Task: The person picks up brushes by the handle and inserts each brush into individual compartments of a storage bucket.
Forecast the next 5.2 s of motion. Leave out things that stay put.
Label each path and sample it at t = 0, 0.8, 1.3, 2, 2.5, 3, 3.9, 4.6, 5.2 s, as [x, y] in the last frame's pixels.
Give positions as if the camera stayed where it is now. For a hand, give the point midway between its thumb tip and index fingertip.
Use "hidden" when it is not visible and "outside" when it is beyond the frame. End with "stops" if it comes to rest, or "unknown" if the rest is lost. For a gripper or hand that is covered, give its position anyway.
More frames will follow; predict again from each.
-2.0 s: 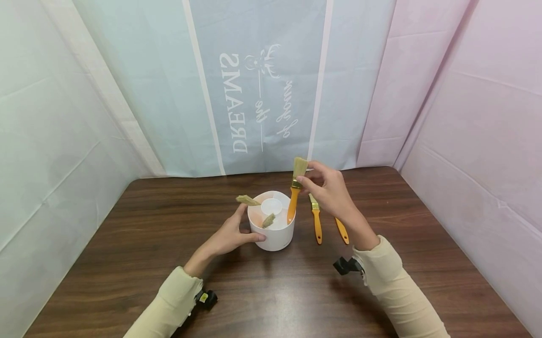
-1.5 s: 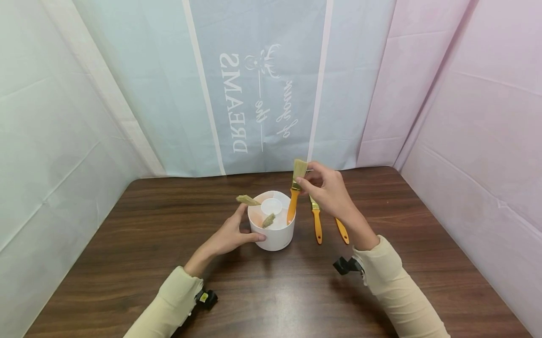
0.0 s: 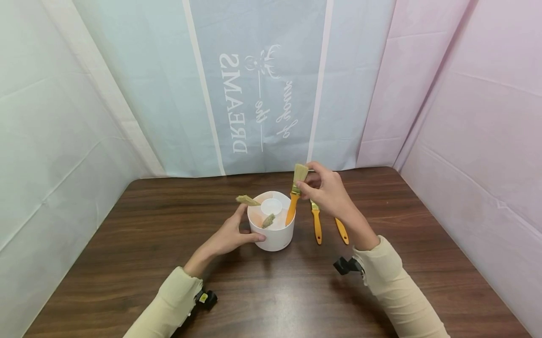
wide yellow-handled paintbrush: [295, 195] [295, 196] [295, 197] [294, 199] [294, 200] [293, 201] [293, 202] [292, 205] [292, 206]
right hand: [301, 179] [301, 179] [301, 179] [300, 182] [301, 182] [300, 183] [299, 185] [298, 189] [297, 191]

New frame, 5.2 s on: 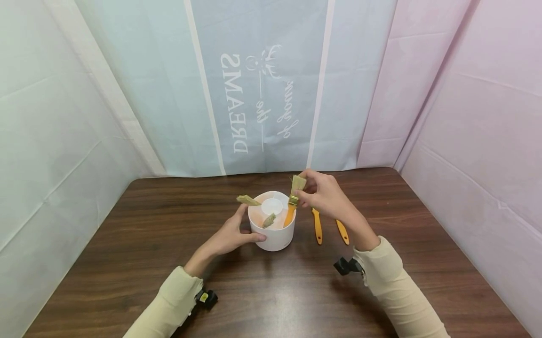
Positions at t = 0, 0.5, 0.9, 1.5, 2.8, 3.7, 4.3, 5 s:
right hand: [298, 191] [298, 192] [297, 193] [297, 197] [295, 199] [294, 202] [294, 203] [309, 188]

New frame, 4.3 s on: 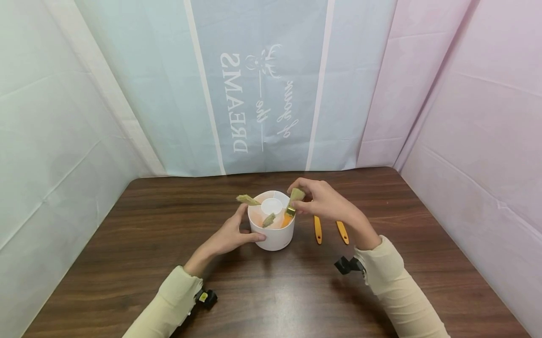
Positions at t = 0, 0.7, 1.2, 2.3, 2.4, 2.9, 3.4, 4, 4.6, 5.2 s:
medium yellow-handled paintbrush: [339, 223] [339, 223] [339, 223] [339, 223] [339, 223] [338, 215] [337, 215] [336, 205] [333, 198] [330, 196]
right hand: [294, 202] [309, 188] [330, 184] [341, 207] [341, 208] [339, 209] [338, 210] [336, 199] [331, 192] [329, 190]

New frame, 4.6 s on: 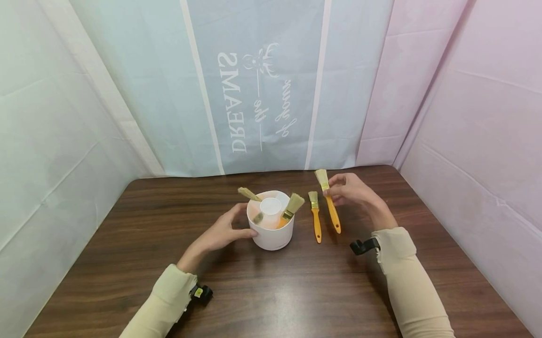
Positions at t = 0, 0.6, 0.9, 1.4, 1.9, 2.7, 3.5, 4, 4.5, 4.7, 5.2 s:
wide yellow-handled paintbrush: [285, 218] [281, 220] [279, 222] [274, 223] [268, 223] [262, 222] stops
medium yellow-handled paintbrush: [329, 200] [326, 199] [326, 198] [323, 197] [318, 196] [310, 193] [304, 184] [302, 182] stops
right hand: [330, 191] [328, 190] [327, 188] [323, 187] [320, 186] [314, 181] [312, 174] [311, 172] [308, 175] stops

